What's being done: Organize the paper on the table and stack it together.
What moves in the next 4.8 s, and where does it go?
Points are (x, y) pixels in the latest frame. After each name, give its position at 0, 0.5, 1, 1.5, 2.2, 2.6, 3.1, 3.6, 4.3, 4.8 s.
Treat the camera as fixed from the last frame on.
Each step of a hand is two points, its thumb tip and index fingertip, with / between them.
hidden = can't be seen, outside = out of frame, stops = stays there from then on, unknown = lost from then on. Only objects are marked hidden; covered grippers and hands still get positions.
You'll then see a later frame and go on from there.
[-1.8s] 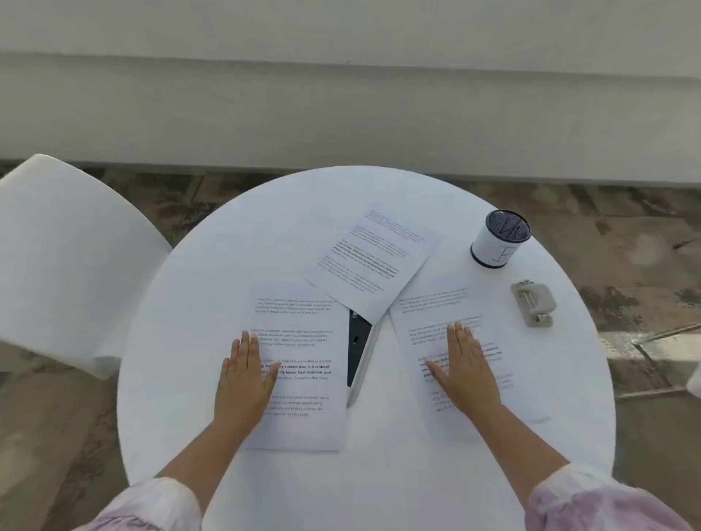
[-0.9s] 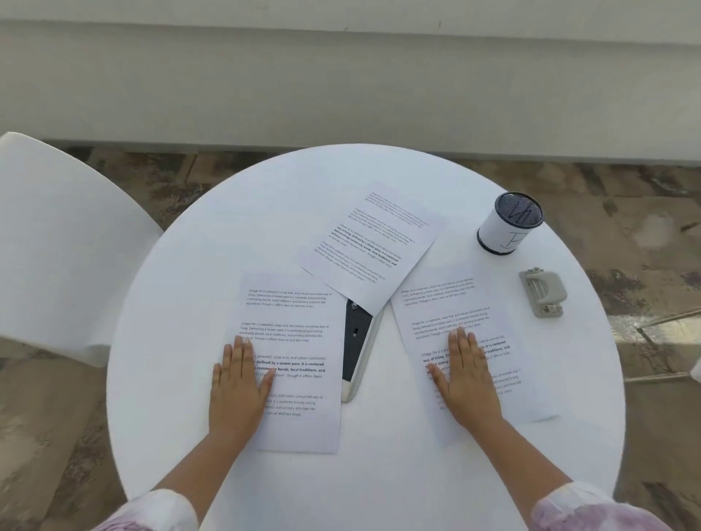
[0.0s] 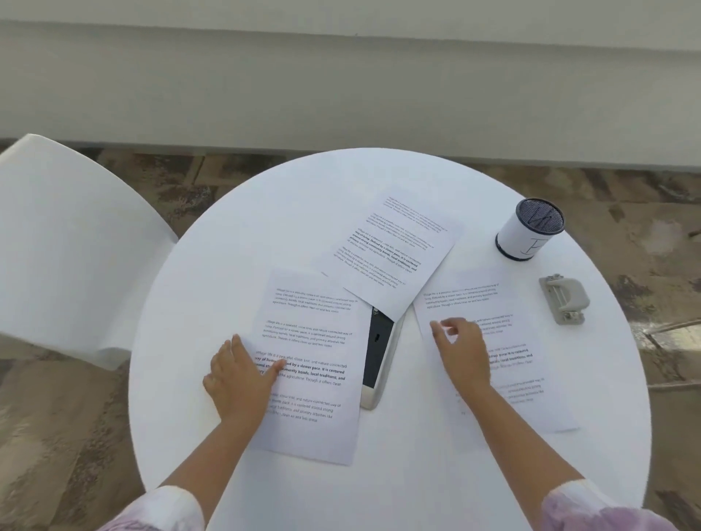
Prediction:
printed paper sheet: (306, 362) (299, 355) (302, 352) (306, 382) (314, 424) (321, 395) (351, 419) (358, 427) (356, 433) (318, 437)
printed paper sheet: (390, 251) (390, 249) (384, 255) (355, 304) (324, 332) (327, 311) (347, 316) (351, 326) (345, 337) (308, 346)
printed paper sheet: (485, 354) (485, 354) (485, 354) (485, 354) (485, 354) (485, 354) (485, 354) (477, 345) (445, 298) (369, 351)
left hand: (282, 366)/(233, 346) (275, 351)/(229, 331) (280, 346)/(239, 325) (257, 334)/(241, 333) (281, 352)/(249, 351) (274, 329)/(252, 336) (298, 332)/(298, 324) (305, 341)/(307, 332) (305, 347)/(305, 341) (316, 353)/(314, 342)
right hand: (434, 323)/(442, 323) (395, 290)/(408, 317) (407, 301)/(411, 298) (398, 357)/(394, 354) (361, 374)/(375, 376) (383, 369)/(378, 354) (461, 351)/(475, 338) (498, 353)/(542, 349) (470, 303)/(475, 292) (389, 340)/(403, 328)

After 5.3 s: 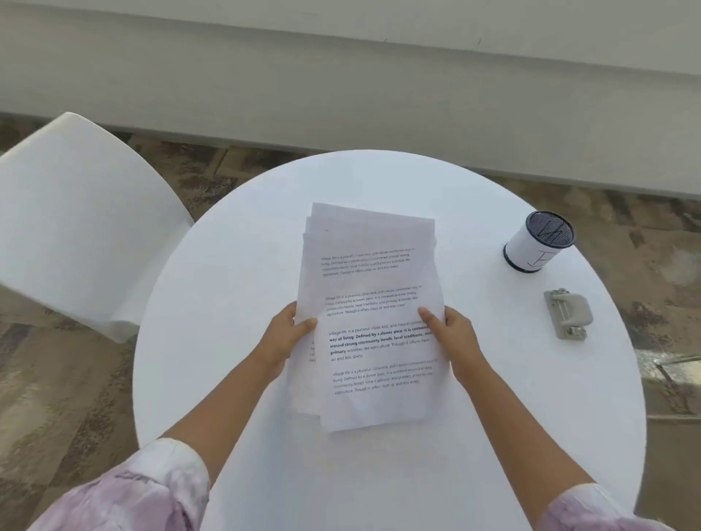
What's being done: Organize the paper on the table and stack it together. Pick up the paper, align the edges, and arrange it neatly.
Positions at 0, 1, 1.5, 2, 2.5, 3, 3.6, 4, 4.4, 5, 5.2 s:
printed paper sheet: (375, 323) (389, 274) (381, 260) (387, 262) (386, 259) (390, 256) (391, 254) (354, 234) (350, 247) (374, 328) (377, 322)
left hand: (321, 320)/(321, 305) (342, 272)/(333, 255) (334, 237)/(316, 227) (340, 261)/(345, 251) (329, 256)/(328, 248) (334, 261)/(337, 249) (332, 263)/(340, 258) (315, 261)/(323, 248) (316, 273)/(319, 257) (311, 304)/(310, 312) (319, 298)/(320, 304)
right hand: (419, 308)/(418, 312) (420, 282)/(431, 264) (425, 249)/(438, 234) (416, 276)/(428, 260) (451, 272)/(449, 259) (455, 279)/(446, 287) (454, 285)/(443, 288) (429, 290)/(456, 298) (422, 307)/(421, 291) (454, 333)/(443, 322) (453, 326)/(446, 319)

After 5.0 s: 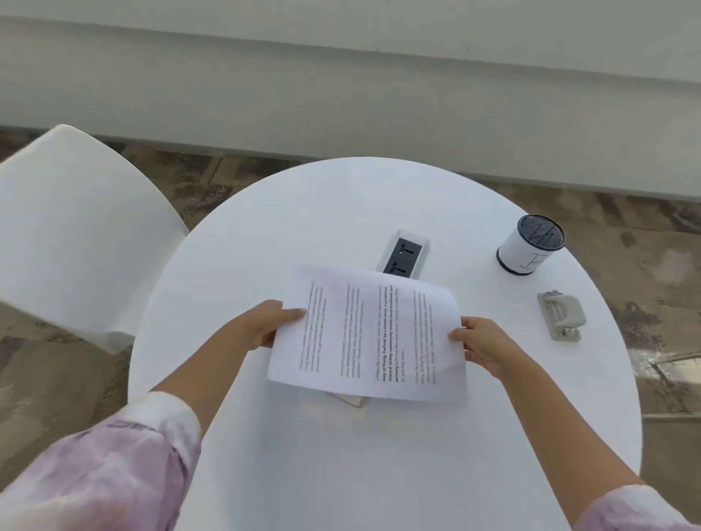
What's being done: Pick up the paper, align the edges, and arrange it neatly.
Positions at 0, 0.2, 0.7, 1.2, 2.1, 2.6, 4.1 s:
printed paper sheet: (370, 334) (373, 328) (378, 273) (381, 273) (370, 271) (383, 277) (361, 246)
left hand: (308, 312)/(307, 319) (316, 305)/(316, 311) (316, 292)/(317, 285) (314, 292)/(316, 284) (323, 313)/(320, 297) (282, 282)/(311, 289) (322, 272)/(332, 265)
right hand: (450, 338)/(439, 327) (449, 331)/(441, 323) (456, 305)/(450, 294) (462, 307)/(457, 304) (416, 304)/(410, 289) (442, 298)/(432, 283) (427, 291)/(460, 263)

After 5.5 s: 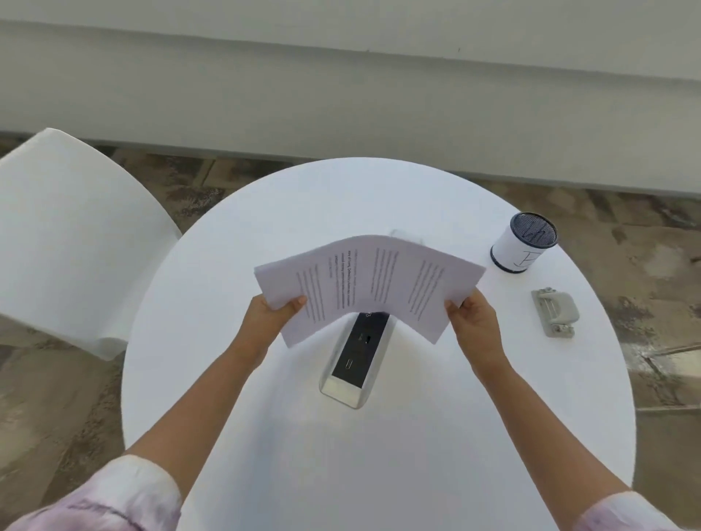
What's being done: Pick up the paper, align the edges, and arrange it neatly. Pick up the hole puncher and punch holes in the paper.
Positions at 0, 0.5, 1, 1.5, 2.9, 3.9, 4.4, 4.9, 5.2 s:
printed paper sheet: (368, 278) (363, 279) (353, 279) (370, 271) (390, 304) (411, 337) (419, 338) (423, 342) (416, 336)
gray hole puncher: (555, 311) (555, 311) (555, 311) (555, 311) (555, 311) (554, 311) (524, 336) (501, 355) (502, 352)
left hand: (304, 296)/(306, 284) (305, 292)/(308, 281) (309, 311)/(306, 292) (306, 290)/(311, 287) (331, 304)/(346, 303) (362, 332)/(370, 327) (370, 332)/(379, 327) (374, 333)/(386, 332) (367, 327)/(378, 325)
right hand: (448, 302)/(445, 290) (447, 302)/(470, 285) (391, 320)/(387, 315) (425, 294)/(420, 283) (451, 312)/(444, 295) (563, 300)/(565, 314) (531, 330)/(532, 323) (503, 348)/(493, 336) (509, 346)/(501, 333)

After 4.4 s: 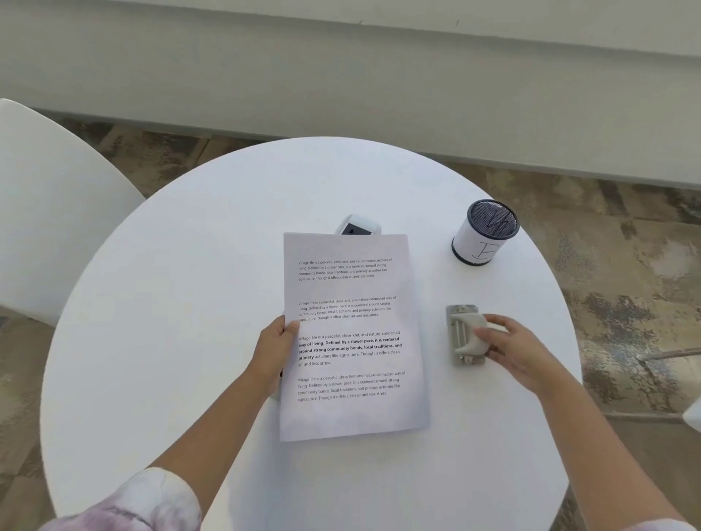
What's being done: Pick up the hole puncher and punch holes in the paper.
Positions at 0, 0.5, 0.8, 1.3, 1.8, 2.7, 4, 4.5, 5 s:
printed paper sheet: (350, 331) (353, 335) (346, 328) (354, 333) (367, 350) (382, 357) stops
gray hole puncher: (468, 334) (438, 353) (439, 350) (432, 349) (435, 353) (445, 353) (444, 356) (444, 350) (449, 350)
left hand: (297, 322)/(309, 317) (301, 323)/(313, 323) (295, 316)/(305, 315) (302, 319)/(313, 321) (315, 342)/(326, 338) (330, 344)/(342, 339) stops
right hand: (473, 328)/(477, 320) (438, 345)/(433, 332) (444, 344)/(440, 330) (436, 343)/(430, 327) (438, 349)/(432, 339) (443, 345)/(446, 344) (472, 317)/(471, 317) (474, 310)/(475, 317) (454, 306)/(457, 333)

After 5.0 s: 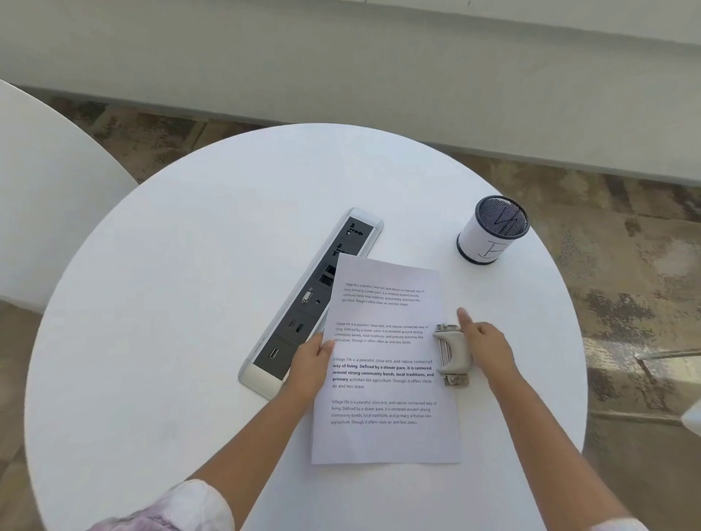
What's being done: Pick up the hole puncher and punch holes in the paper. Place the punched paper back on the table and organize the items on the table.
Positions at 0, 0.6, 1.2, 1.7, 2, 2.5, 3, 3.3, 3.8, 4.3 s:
printed paper sheet: (386, 355) (370, 351) (348, 343) (356, 340) (365, 331) (366, 315) (373, 313) (372, 323) (370, 301) (312, 238)
gray hole puncher: (452, 354) (494, 335) (512, 318) (516, 315) stops
left hand: (331, 343)/(342, 342) (316, 338)/(329, 339) (294, 330)/(307, 331) (303, 326)/(315, 326) (299, 322)/(315, 321) (286, 331)/(305, 323) (289, 333)/(306, 319) (285, 338)/(303, 330) (287, 339)/(302, 326) (224, 296)/(234, 309)
right hand: (460, 308)/(461, 335) (499, 318)/(504, 334) (518, 300)/(526, 315) (428, 321)/(435, 306) (431, 326)/(421, 318) (438, 339)/(431, 347) (436, 350)/(429, 360) (427, 355)/(423, 362) (419, 362)/(414, 364) (365, 315)/(360, 304)

